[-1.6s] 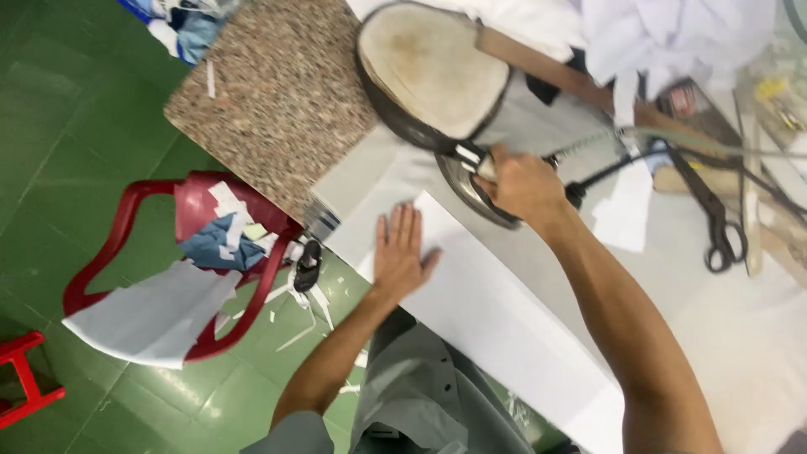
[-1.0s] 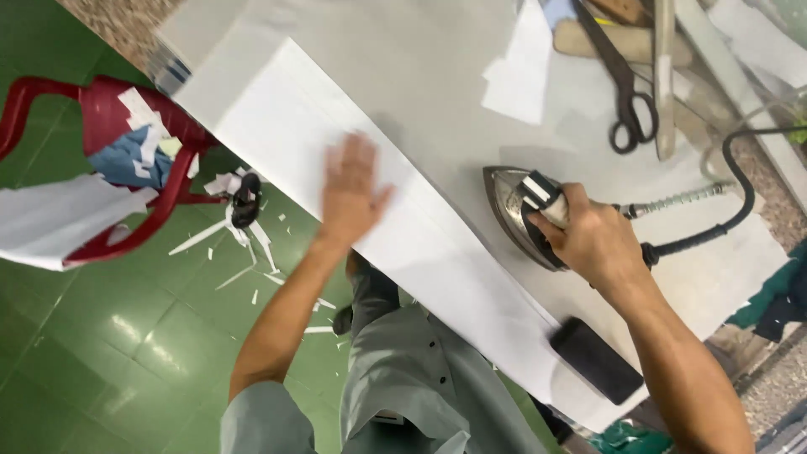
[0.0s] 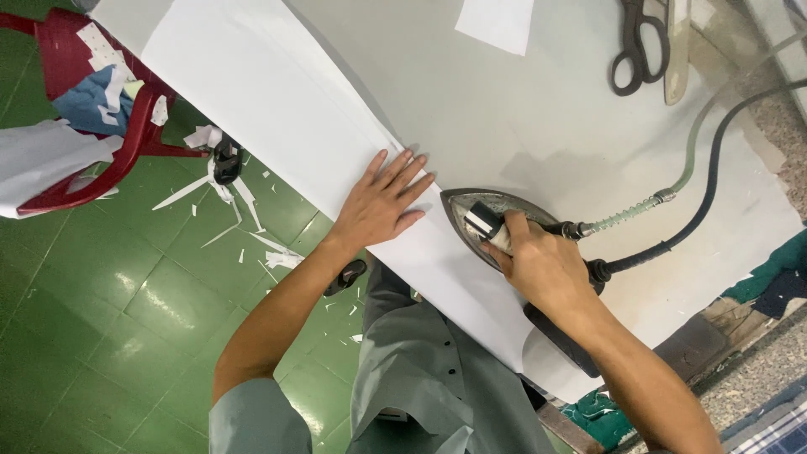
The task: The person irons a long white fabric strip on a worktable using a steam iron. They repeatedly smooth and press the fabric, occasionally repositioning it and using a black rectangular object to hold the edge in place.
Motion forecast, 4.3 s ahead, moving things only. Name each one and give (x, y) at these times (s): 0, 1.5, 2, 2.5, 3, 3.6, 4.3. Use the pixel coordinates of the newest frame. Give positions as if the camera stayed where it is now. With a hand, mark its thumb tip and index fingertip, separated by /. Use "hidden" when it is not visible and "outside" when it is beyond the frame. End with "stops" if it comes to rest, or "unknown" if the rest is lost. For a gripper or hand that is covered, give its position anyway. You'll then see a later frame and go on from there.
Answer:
steam iron: (514, 237) (464, 185) (465, 181) (453, 172) (405, 122) (399, 139) (400, 136)
long white fabric strip: (359, 177) (336, 167) (334, 159) (326, 159) (328, 161) (344, 175) (345, 170)
left hand: (427, 213)/(436, 175) (364, 142)/(363, 97) (344, 119)/(344, 79) (340, 112)/(342, 76) (334, 113)/(320, 60) (556, 342)/(556, 330) (434, 260)/(436, 252)
right hand: (491, 251)/(510, 222) (435, 196)/(462, 173) (434, 203)/(461, 165) (420, 191)/(452, 159) (366, 125)/(405, 113) (357, 124)/(393, 109) (361, 128)/(395, 102)

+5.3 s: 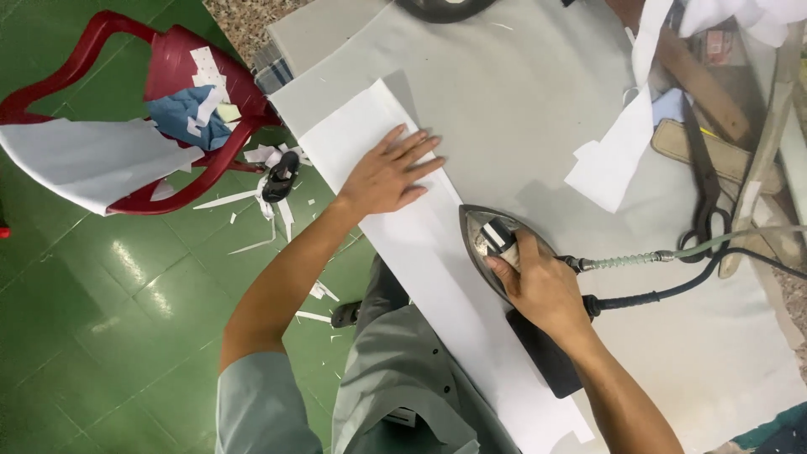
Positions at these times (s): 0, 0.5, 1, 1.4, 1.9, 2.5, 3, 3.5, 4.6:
steam iron: (517, 256) (518, 254) (504, 240) (485, 201) (486, 199) (468, 167) (466, 163) (455, 148) (432, 120)
long white fabric strip: (441, 271) (430, 258) (426, 260) (428, 260) (430, 259) (433, 259) (432, 258) (433, 254) (442, 272)
left hand: (429, 189)/(446, 160) (420, 180)/(435, 147) (419, 175)/(436, 144) (406, 150)/(421, 121) (405, 150)/(421, 118) (403, 144)/(416, 111) (393, 137)/(405, 98) (392, 133)/(401, 89) (542, 332)/(532, 338)
right hand: (488, 261)/(517, 238) (491, 262)/(517, 238) (488, 246)/(510, 228) (464, 205)/(490, 189) (464, 207)/(490, 190) (445, 172)/(473, 155) (437, 171)/(468, 149) (428, 149)/(462, 139) (404, 86)/(433, 84)

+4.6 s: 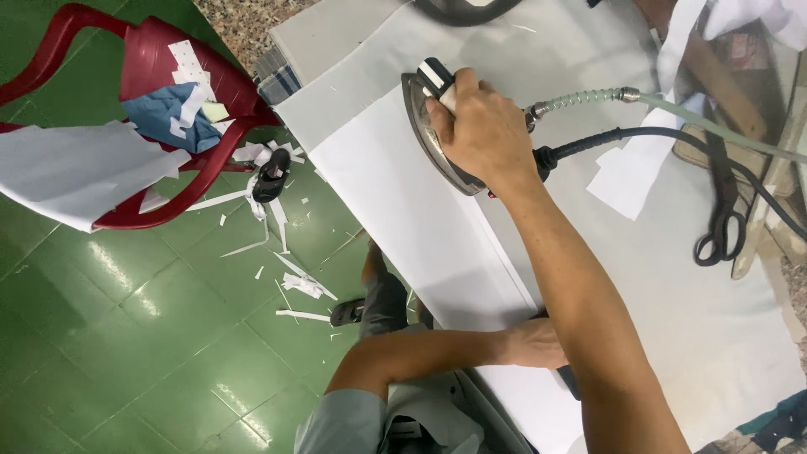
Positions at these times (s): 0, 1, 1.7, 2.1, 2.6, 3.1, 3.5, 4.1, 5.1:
steam iron: (464, 136) (430, 90) (426, 88) (474, 187) (570, 361) outside outside outside outside
long white fabric strip: (460, 271) (460, 271) (460, 271) (460, 271) (460, 271) (460, 271) (460, 271) (460, 271) (465, 294)
black rectangular block: (565, 363) (488, 236) (410, 238) (367, 156) (505, 261) (565, 361) (591, 412) (607, 358) (605, 147)
left hand: (563, 338)/(553, 344) (482, 270)/(522, 239) (404, 271)/(420, 221) (367, 187)/(363, 137) (492, 281)/(534, 266) (548, 377)/(591, 362) (573, 424)/(613, 413) (590, 373)/(629, 357) (479, 195)/(485, 179)
right hand: (435, 101)/(464, 98) (388, 56)/(427, 52) (381, 47)/(420, 40) (438, 179)/(467, 160) (557, 369)/(578, 354) outside outside outside (537, 352)/(558, 350)

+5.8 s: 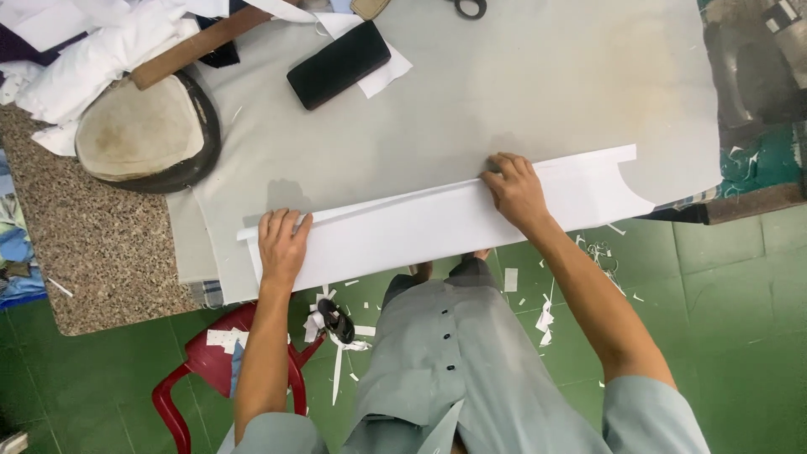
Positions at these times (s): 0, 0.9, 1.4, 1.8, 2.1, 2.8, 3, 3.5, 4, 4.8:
long white fabric strip: (429, 222) (432, 229) (437, 229) (430, 226) (440, 220) (450, 224) (443, 221) (443, 227) (459, 222) (457, 225)
left hand: (305, 219)/(309, 217) (295, 226)/(302, 223) (299, 234)/(302, 220) (551, 197)/(526, 173) (545, 197)/(529, 174) (542, 198)/(525, 176) (506, 194)/(481, 177) (623, 206)/(601, 180) (630, 190)/(602, 161) (625, 189)/(599, 163)
right hand: (485, 177)/(485, 176) (523, 188)/(518, 192) (546, 193)/(538, 192) (575, 193)/(562, 189) (629, 193)/(621, 164) (638, 171)/(632, 168) (634, 172)/(629, 173) (629, 171)/(624, 173) (641, 166)/(632, 171) (793, 36)/outside

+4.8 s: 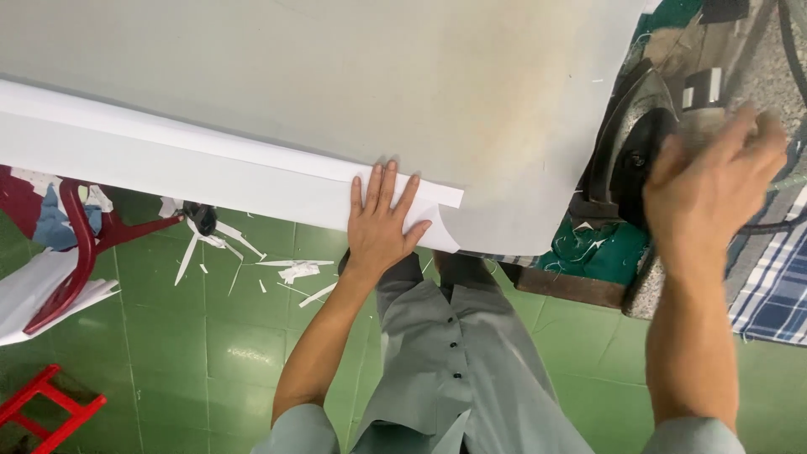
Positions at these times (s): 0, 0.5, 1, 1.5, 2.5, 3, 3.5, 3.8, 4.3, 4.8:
steam iron: (649, 151) (652, 168) (511, 217) (502, 211) (466, 199) (451, 189) (448, 188) (420, 183) (418, 182) (409, 178)
long white fabric strip: (227, 170) (205, 167) (208, 166) (209, 164) (198, 167) (205, 170) (199, 169) (181, 164) (177, 167) (172, 166)
left hand: (431, 218)/(418, 174) (432, 219)/(419, 174) (430, 215)/(417, 174) (424, 215)/(415, 174) (374, 200)/(356, 157) (347, 192)/(325, 148) (345, 190)/(325, 146) (308, 176)/(283, 134) (297, 173)/(269, 129) (298, 169)/(267, 124)
right hand: (680, 127)/(751, 105) (669, 165)/(701, 136) (493, 240)/(511, 204) (483, 232)/(495, 199) (447, 219)/(459, 188) (431, 214)/(443, 182) (427, 212)/(441, 178) (397, 206)/(409, 170) (400, 207)/(410, 169) (393, 199)/(404, 165)

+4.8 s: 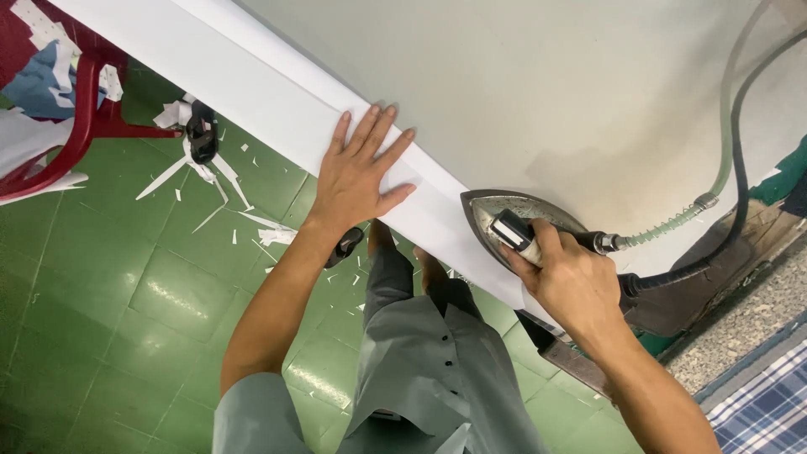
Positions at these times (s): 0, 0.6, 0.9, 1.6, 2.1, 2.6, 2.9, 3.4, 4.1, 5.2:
steam iron: (530, 240) (492, 205) (496, 208) (499, 204) (500, 203) (496, 205) (501, 208) (569, 271) (547, 251) (505, 207)
long white fabric strip: (303, 126) (301, 119) (301, 124) (300, 121) (305, 121) (301, 119) (307, 125) (334, 140) (319, 130) (305, 125)
left hand: (420, 181)/(417, 130) (338, 114)/(334, 65) (338, 115)/(333, 66) (392, 179)/(390, 127) (390, 170)/(392, 117) (387, 167)/(392, 116) (385, 165)/(390, 116) (385, 162)/(389, 115) (377, 159)/(362, 111) (413, 199)/(413, 152)
right hand: (511, 253)/(536, 228) (484, 243)/(504, 212) (551, 276)/(526, 245) (478, 227)/(495, 182) (474, 226)/(497, 183) (465, 225)/(496, 183) (466, 218)/(497, 194) (545, 279)/(572, 259) (564, 311)/(580, 278) (481, 226)/(508, 197)

